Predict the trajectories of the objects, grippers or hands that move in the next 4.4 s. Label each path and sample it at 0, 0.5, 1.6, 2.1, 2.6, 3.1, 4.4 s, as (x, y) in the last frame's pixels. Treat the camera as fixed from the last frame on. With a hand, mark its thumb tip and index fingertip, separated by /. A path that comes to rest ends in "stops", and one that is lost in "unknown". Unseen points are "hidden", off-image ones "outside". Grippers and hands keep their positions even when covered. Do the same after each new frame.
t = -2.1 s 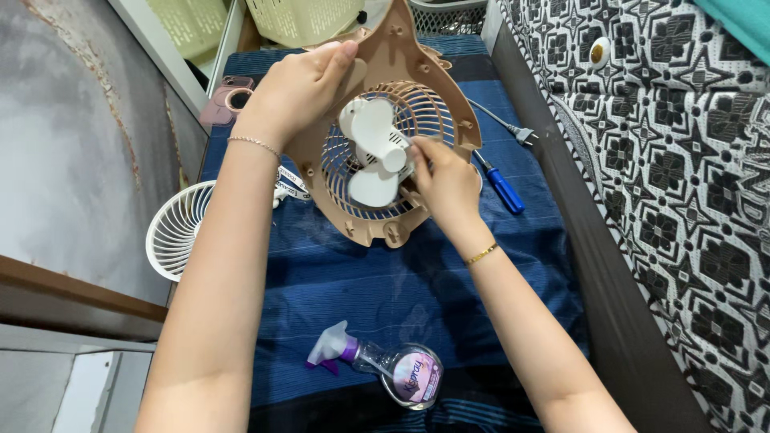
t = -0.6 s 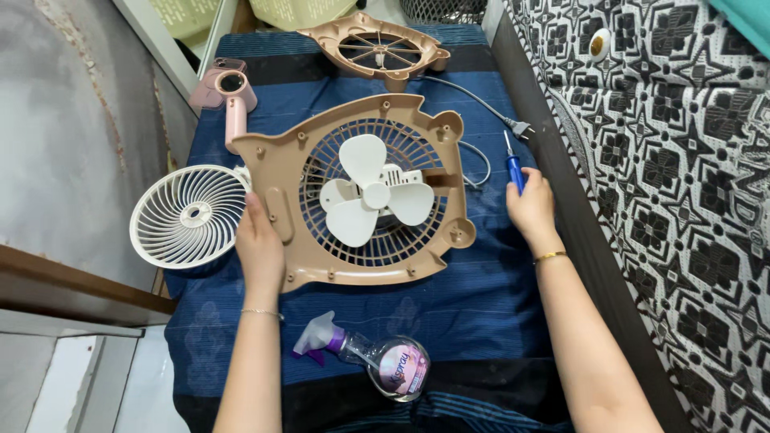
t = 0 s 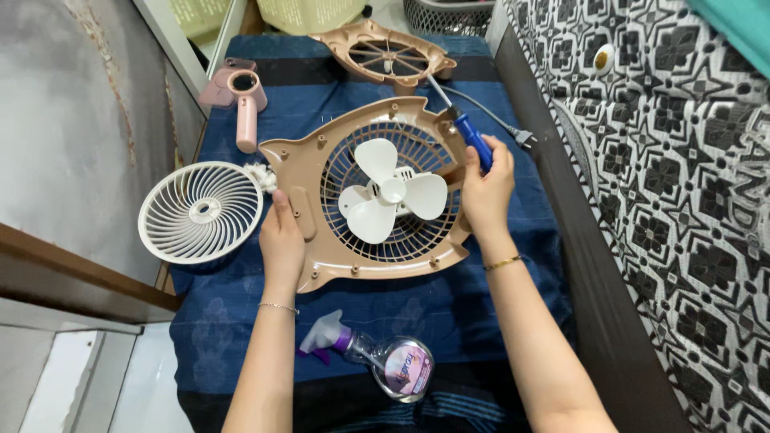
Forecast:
tan fan housing with white blades: (375, 192) (384, 186) (378, 184) (376, 181) (380, 173) (376, 188) (375, 181)
blue-handled screwdriver: (463, 125) (476, 128) (456, 136) (448, 143) (451, 158) (449, 163) (416, 176)
left hand: (280, 193)/(296, 204) (353, 102)/(332, 100) (366, 97)/(346, 109) (365, 93)/(345, 107) (375, 90)/(353, 106) (351, 98)/(335, 121) (345, 105)/(333, 120)
right hand: (469, 144)/(483, 135) (472, 154)/(484, 145) (454, 169)/(463, 160) (452, 174)/(461, 160) (450, 190)/(459, 177) (457, 192)/(466, 177) (437, 207)/(444, 185)

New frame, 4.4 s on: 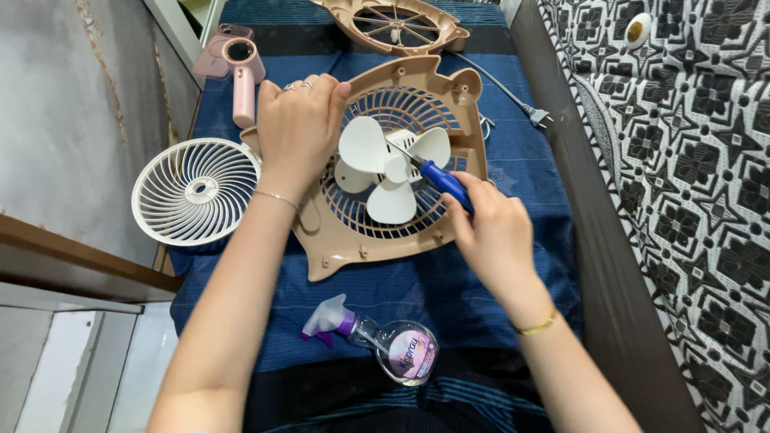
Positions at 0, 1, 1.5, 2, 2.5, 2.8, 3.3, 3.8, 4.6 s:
tan fan housing with white blades: (379, 168) (383, 185) (385, 183) (394, 192) (387, 191) (393, 189) (387, 187) stops
blue-handled screwdriver: (430, 171) (434, 172) (420, 167) (448, 165) (438, 170) (446, 171) (435, 172) (441, 168) (441, 168)
left hand: (347, 83)/(333, 100) (357, 98)/(338, 120) (358, 97)/(341, 121) (376, 101)/(358, 123) (377, 99)/(355, 121) (393, 99)/(369, 119) (382, 95)/(361, 116) (392, 90)/(363, 113) (384, 90)/(360, 112)
right hand: (446, 198)/(454, 175) (452, 189)/(459, 169) (445, 182)/(444, 172) (457, 161)/(464, 177) (467, 187)/(465, 175) (450, 183)/(465, 185) (464, 184)/(459, 172) (441, 183)/(443, 161) (453, 184)/(455, 160)

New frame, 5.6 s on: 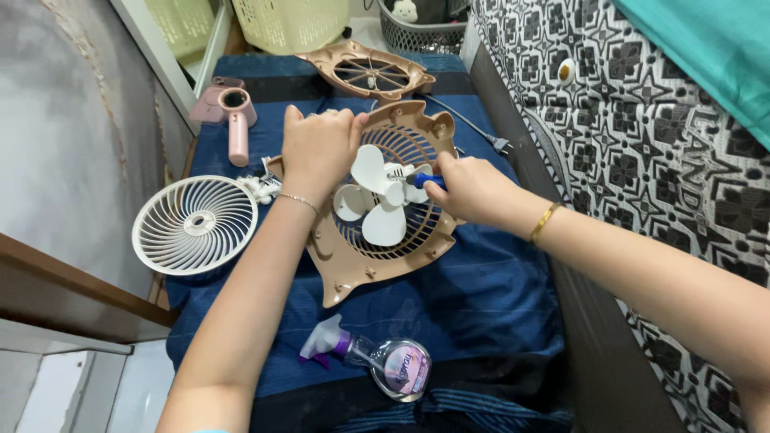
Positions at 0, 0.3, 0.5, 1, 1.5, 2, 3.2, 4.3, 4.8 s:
tan fan housing with white blades: (378, 197) (376, 197) (376, 197) (379, 197) (374, 194) (374, 191) (367, 185) stops
blue-handled screwdriver: (421, 180) (414, 179) (415, 181) (417, 180) (422, 182) (419, 174) (414, 170) (406, 157) (402, 176)
left hand: (363, 115)/(345, 135) (363, 119)/(346, 138) (368, 118)/(351, 134) (378, 117)/(358, 134) (382, 116)/(362, 133) (370, 111)/(351, 127) (368, 107)/(349, 124) (359, 107)/(340, 124) (365, 110)/(345, 126)
right hand: (427, 191)/(435, 171) (419, 187)/(427, 173) (421, 190)/(427, 179) (433, 191)/(432, 185) (422, 191)/(432, 182) (429, 185)/(431, 172) (429, 188)/(418, 175) (421, 182)/(416, 166) (417, 196)/(407, 185)

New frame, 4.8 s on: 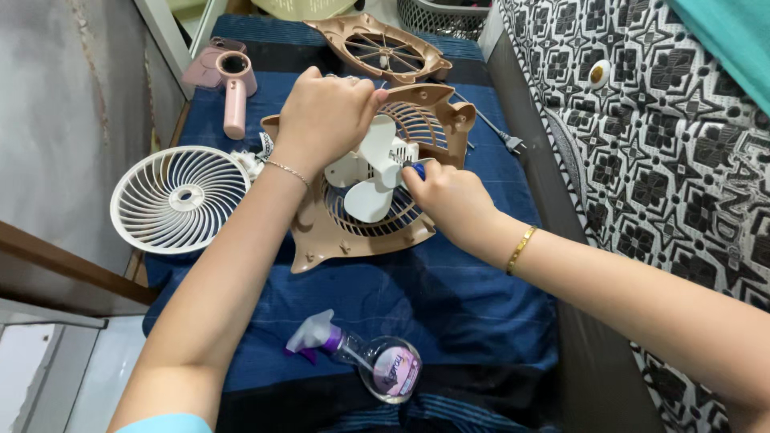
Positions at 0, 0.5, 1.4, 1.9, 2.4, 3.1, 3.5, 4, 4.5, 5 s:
tan fan housing with white blades: (371, 176) (371, 179) (376, 201) (368, 193) (369, 192) (374, 198) (372, 195) (379, 191) (373, 197) (374, 196)
blue-handled screwdriver: (415, 171) (423, 195) (460, 197) (429, 165) (419, 160) (440, 166) (444, 147) (442, 149) (452, 146) (446, 153)
left hand: (384, 94)/(359, 110) (375, 100)/(352, 111) (359, 112)/(336, 129) (342, 107)/(325, 128) (346, 107)/(330, 126) (368, 129)/(362, 118) (412, 194)/(404, 192) (410, 187)/(418, 171) (409, 181)/(416, 166) (414, 193)/(420, 163)
right hand: (428, 194)/(420, 182) (426, 187)/(422, 195) (460, 210)/(463, 189) (443, 176)/(442, 164) (436, 172)/(434, 164) (442, 161)/(442, 148) (429, 157)/(428, 131) (455, 145)/(441, 122) (472, 132)/(466, 126) (462, 140)/(453, 135)

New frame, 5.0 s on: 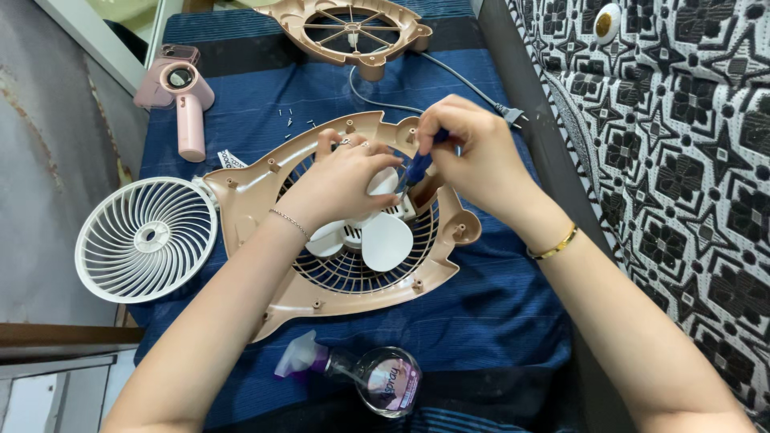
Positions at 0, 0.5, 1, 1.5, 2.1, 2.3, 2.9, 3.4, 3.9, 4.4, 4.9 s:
blue-handled screwdriver: (419, 167) (416, 151) (413, 157) (411, 162) (410, 171) (415, 159) (414, 158) (412, 154) (414, 156) (412, 166) (409, 157)
left hand: (396, 208)/(399, 171) (415, 169)/(419, 150) (416, 168)/(421, 159) (420, 170)/(413, 127) (419, 175)/(412, 155) (426, 167)/(414, 102) (431, 161)/(417, 136) (435, 162)/(408, 149) (437, 160)/(411, 151) (421, 167)/(418, 146) (422, 159)/(402, 152)
right hand: (437, 148)/(423, 146) (433, 151)/(403, 133) (408, 135)/(415, 118) (412, 144)/(397, 131) (430, 160)/(412, 161) (421, 156)/(401, 155) (424, 149)/(420, 141) (444, 151)/(415, 149) (414, 152)/(399, 139) (419, 130)/(426, 118) (420, 115)/(407, 107)

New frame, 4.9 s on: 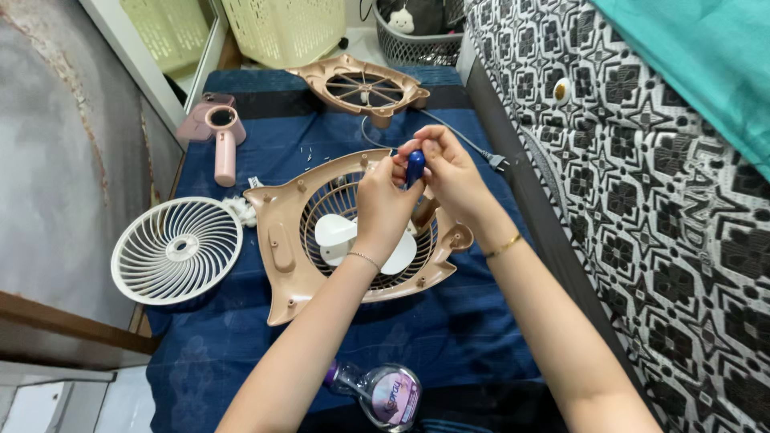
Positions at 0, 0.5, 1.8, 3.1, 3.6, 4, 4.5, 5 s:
left hand: (423, 178)/(407, 172) (420, 181)/(402, 167) (421, 180)/(412, 171) (429, 184)/(421, 165) (417, 174)/(420, 151) (424, 176)/(414, 159) (424, 182)/(421, 155) (408, 206)/(412, 163)
right hand: (423, 142)/(412, 137) (408, 160)/(407, 137) (427, 164)/(420, 137) (411, 142)/(437, 156) (412, 150)/(417, 135) (400, 147)/(430, 142) (411, 153)/(423, 147) (416, 196)/(410, 173)

